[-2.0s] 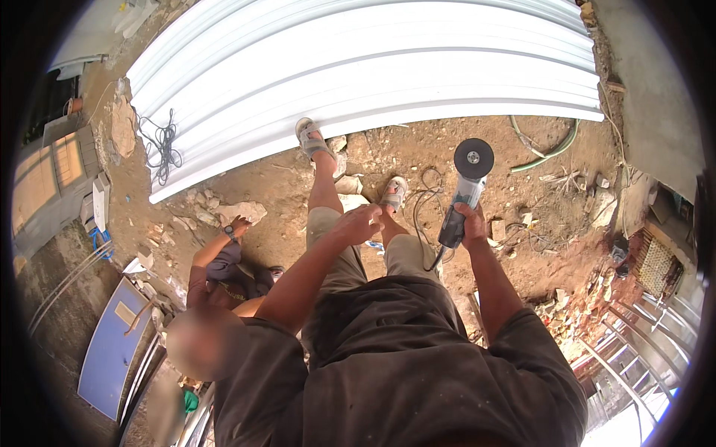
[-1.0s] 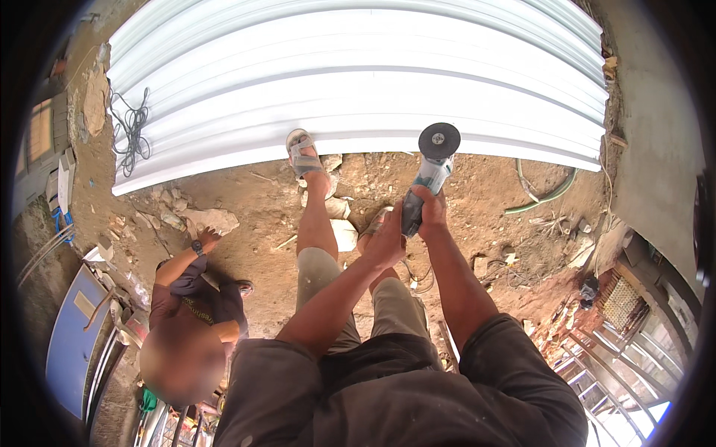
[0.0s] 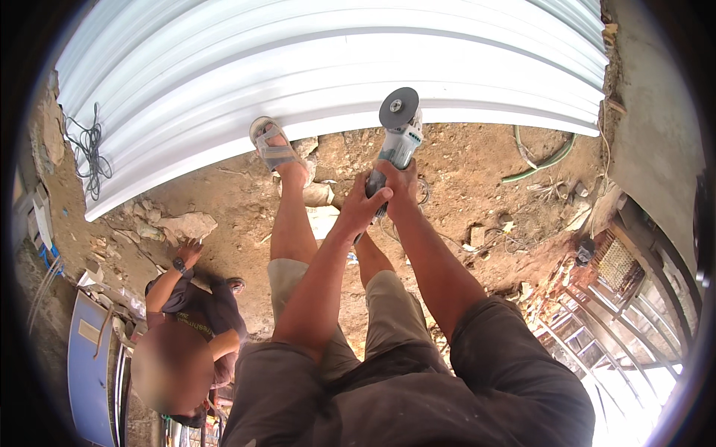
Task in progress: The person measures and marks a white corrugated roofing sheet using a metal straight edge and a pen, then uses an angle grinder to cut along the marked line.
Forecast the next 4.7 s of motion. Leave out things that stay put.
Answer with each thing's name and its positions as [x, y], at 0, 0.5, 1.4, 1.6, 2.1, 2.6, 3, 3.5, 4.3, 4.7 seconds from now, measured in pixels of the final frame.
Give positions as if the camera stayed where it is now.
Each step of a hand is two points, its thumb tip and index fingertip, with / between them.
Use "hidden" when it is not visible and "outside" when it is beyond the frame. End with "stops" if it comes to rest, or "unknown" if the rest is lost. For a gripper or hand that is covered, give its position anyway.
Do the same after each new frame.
teal and silver corded angle grinder: [395, 150] [385, 159] [392, 161] [393, 161] [379, 143] [384, 78] [391, 75] [382, 27] [370, 5] [371, 6]
left hand: [388, 192]/[376, 174] [391, 199]/[390, 192] [392, 204]/[391, 190] [395, 206]/[393, 191] [392, 195]/[366, 171] [396, 228]/[376, 192] [385, 224]/[377, 198] [396, 238]/[391, 214] [415, 241]/[411, 213] [417, 239]/[414, 212]
right hand: [380, 164]/[393, 159] [409, 140]/[383, 148] [421, 151]/[386, 153] [423, 150]/[386, 152] [363, 165]/[384, 156] [374, 94]/[390, 85] [381, 90]/[400, 81] [371, 41]/[391, 32] [359, 17]/[381, 8] [360, 17]/[381, 8]

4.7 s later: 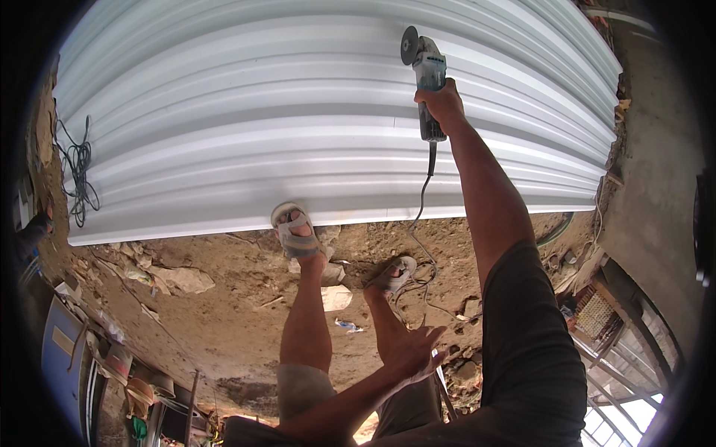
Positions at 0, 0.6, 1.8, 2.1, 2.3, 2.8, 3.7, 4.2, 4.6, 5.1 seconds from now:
teal and silver corded angle grinder: [430, 85] [428, 85] [426, 84] [426, 83] [425, 84] [426, 83] [426, 89] [423, 96] [421, 102] [421, 108]
right hand: [417, 98]/[438, 88] [416, 98]/[436, 89] [414, 98]/[434, 88] [415, 98]/[435, 88] [414, 98]/[434, 87] [414, 97]/[434, 88] [413, 102]/[433, 92] [411, 111]/[432, 100] [408, 116]/[429, 105] [410, 122]/[430, 111]

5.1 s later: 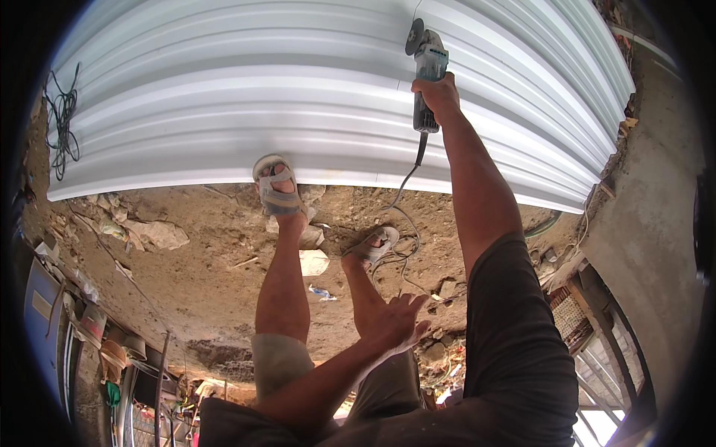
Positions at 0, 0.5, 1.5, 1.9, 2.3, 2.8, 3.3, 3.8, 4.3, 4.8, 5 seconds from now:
teal and silver corded angle grinder: [428, 76] [425, 86] [423, 94] [423, 95] [422, 96] [423, 100] [423, 103] [422, 113] [420, 124] [418, 128] [417, 131]
right hand: [415, 88]/[437, 81] [413, 99]/[435, 90] [410, 108]/[432, 99] [409, 110]/[431, 100] [409, 111]/[432, 102] [410, 113]/[432, 105] [410, 118]/[431, 109] [408, 128]/[431, 118] [406, 140]/[429, 129] [404, 146]/[427, 133] [402, 147]/[426, 135]

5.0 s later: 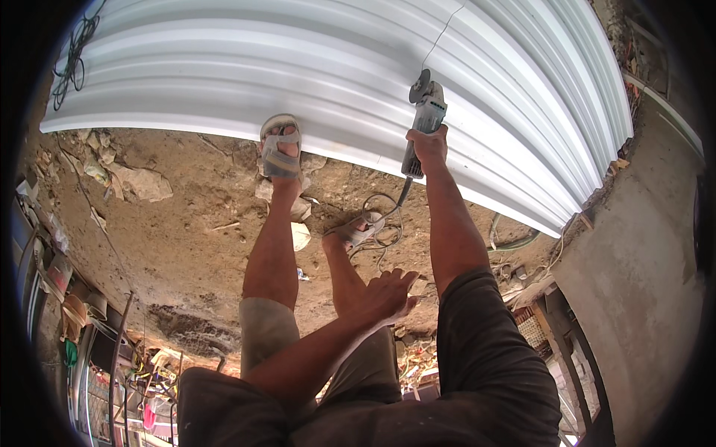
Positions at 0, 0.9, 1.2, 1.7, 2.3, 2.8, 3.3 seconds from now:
teal and silver corded angle grinder: [425, 124] [420, 128] [417, 132] [418, 135] [412, 144] [410, 148] [407, 152]
right hand: [409, 136]/[432, 130] [405, 141]/[426, 135] [403, 144]/[425, 137] [402, 147]/[425, 140] [398, 155]/[418, 149] [395, 161]/[416, 153] [393, 165]/[413, 158]

